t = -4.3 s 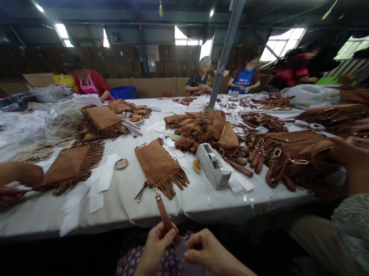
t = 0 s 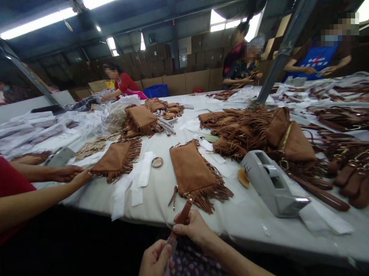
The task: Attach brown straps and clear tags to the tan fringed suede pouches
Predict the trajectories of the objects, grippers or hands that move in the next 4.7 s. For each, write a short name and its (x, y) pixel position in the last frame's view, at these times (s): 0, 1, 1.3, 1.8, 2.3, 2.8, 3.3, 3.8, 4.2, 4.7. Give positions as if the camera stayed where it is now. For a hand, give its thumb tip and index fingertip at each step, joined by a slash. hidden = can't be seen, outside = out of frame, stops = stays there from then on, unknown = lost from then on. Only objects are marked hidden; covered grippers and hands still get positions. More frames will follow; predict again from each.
long clear plastic sleeve: (170, 251) (169, 246) (167, 251) (170, 241) (171, 234) (174, 237) (178, 229) (179, 231) (182, 229) (180, 227)
left hand: (172, 242)/(173, 256) (172, 239)/(172, 244) (171, 245)/(170, 249) (175, 235)/(176, 234) (178, 231)/(179, 224) (178, 221)/(180, 225) (181, 208)/(180, 208) (183, 206)/(183, 212) (182, 201)/(182, 207) (179, 217)/(180, 219)
right hand: (175, 230)/(176, 222) (171, 219)/(174, 224) (176, 212)/(175, 219) (175, 213)/(179, 214) (175, 216)/(180, 216) (180, 205)/(184, 214) (185, 205)/(188, 216) (189, 210)/(183, 210) (184, 211)/(185, 221) (180, 208)/(184, 218)

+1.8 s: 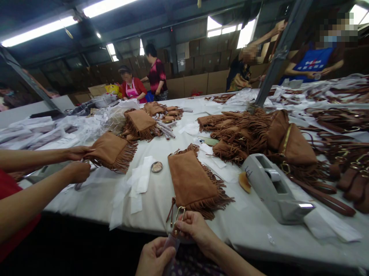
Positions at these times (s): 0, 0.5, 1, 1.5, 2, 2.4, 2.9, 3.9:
long clear plastic sleeve: (170, 251) (171, 244) (175, 247) (179, 239) (179, 241) (182, 239) (181, 236) (172, 252)
left hand: (175, 245)/(176, 243) (178, 240)/(179, 232) (178, 230)/(180, 233) (182, 216)/(180, 215) (183, 214)/(184, 220) (182, 208)/(182, 214) (180, 225)/(181, 227) (174, 231)/(183, 237)
right hand: (175, 221)/(179, 222) (175, 224)/(180, 224) (181, 212)/(184, 221) (186, 212)/(188, 224) (190, 217)/(183, 218) (184, 218)/(185, 229) (180, 215)/(184, 226) (174, 218)/(178, 224)

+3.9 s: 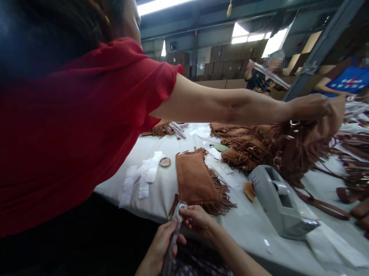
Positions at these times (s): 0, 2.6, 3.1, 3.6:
long clear plastic sleeve: (174, 236) hidden hidden (185, 222)
piece of clear tape: hidden hidden (317, 244) (232, 244)
right hand: (178, 209)/(181, 214) (311, 216)/(315, 226) (325, 247)/(326, 261) (231, 237)/(234, 250)

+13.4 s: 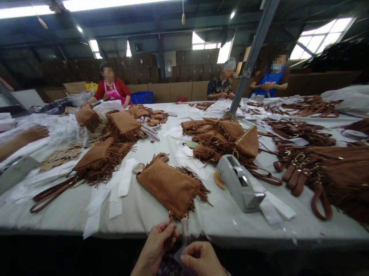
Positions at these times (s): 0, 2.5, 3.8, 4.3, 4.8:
small clear plastic sleeve: (179, 255) hidden hidden (173, 262) (177, 252)
right hand: (180, 257)/(183, 260) (175, 236)/(174, 247) (174, 231)/(180, 239) (172, 233)/(175, 243) (178, 224)/(178, 238)

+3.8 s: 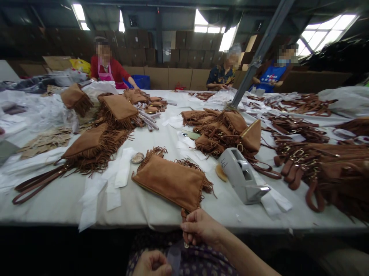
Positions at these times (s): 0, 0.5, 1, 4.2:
tan fringed suede pouch with brown strap: (171, 182) (171, 183) (172, 184) (172, 193)
small clear plastic sleeve: hidden (178, 255) (183, 245) (182, 257)
right hand: (181, 227)/(186, 234) (178, 227)/(181, 237) (184, 218)/(183, 232) (180, 229)/(179, 232)

